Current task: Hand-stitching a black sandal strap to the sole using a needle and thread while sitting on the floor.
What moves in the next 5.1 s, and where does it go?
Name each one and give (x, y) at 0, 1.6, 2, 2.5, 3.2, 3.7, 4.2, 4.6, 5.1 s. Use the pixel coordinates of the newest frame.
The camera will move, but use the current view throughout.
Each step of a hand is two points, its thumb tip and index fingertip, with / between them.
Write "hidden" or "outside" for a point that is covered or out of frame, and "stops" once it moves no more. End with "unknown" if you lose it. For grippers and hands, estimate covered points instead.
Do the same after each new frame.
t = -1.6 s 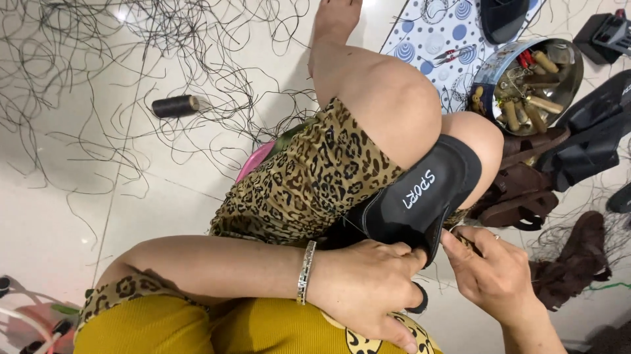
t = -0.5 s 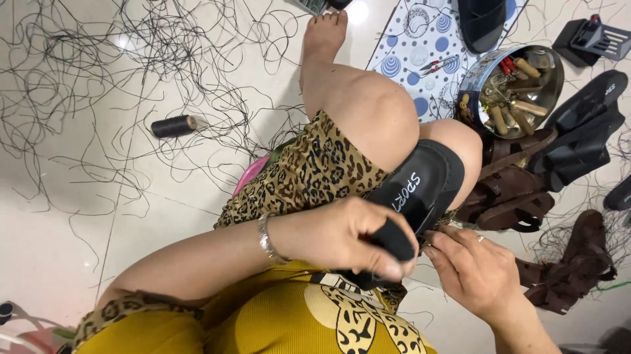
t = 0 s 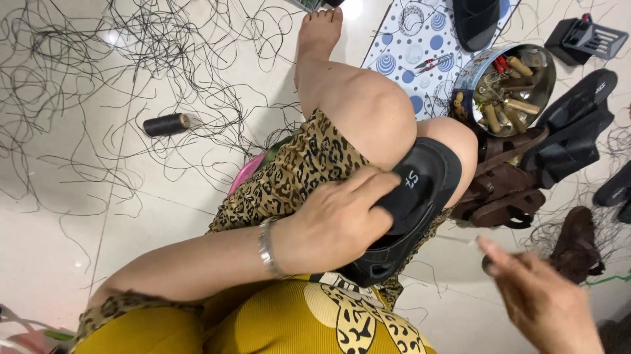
black SPORT sandal: (412, 208) (406, 207) (444, 215) (444, 215) (409, 197) (421, 201) (412, 208) (419, 212) (418, 210)
wooden-handled stitching awl: (487, 262) (576, 288) (440, 252) (527, 239) (461, 236) (445, 241) (507, 255) (463, 255) (448, 250)
left hand: (375, 224)/(374, 222) (386, 225)/(370, 227) (431, 172)/(452, 182) (331, 107)/(340, 85) (409, 326)/(398, 294) (391, 255)/(364, 250) (382, 227)/(388, 220) (420, 191)/(405, 192) (403, 194)/(419, 181)
right hand: (498, 274)/(486, 240) (620, 281)/(618, 281) (424, 255)/(436, 224) (510, 236)/(522, 210) (465, 248)/(440, 217) (440, 243)/(446, 226) (486, 259)/(488, 234) (443, 246)/(451, 234) (431, 245)/(448, 212)

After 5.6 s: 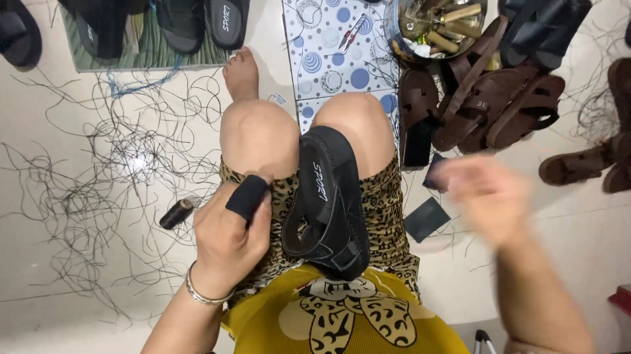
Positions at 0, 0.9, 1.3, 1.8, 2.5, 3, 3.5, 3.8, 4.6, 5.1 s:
wooden-handled stitching awl: (402, 217) (386, 227) (404, 213) (391, 227) (397, 230) (401, 232) (441, 189) (410, 209) (399, 205) (398, 198)
left hand: (263, 194)/(266, 181) (308, 225)/(307, 213) (308, 214)/(286, 234) (312, 218)/(288, 237) (197, 190)/(192, 188) (246, 265)/(266, 277) (222, 211)/(232, 216) (304, 268)/(304, 254) (308, 277)/(294, 283) (305, 284)/(285, 279)
right hand: (453, 184)/(445, 167) (382, 212)/(372, 209) (384, 193)/(380, 188) (380, 210)/(372, 207) (611, 128)/(601, 117) (384, 240)/(373, 235) (436, 162)/(439, 147) (405, 220)/(379, 198) (408, 211)/(373, 198) (402, 212)/(368, 201)

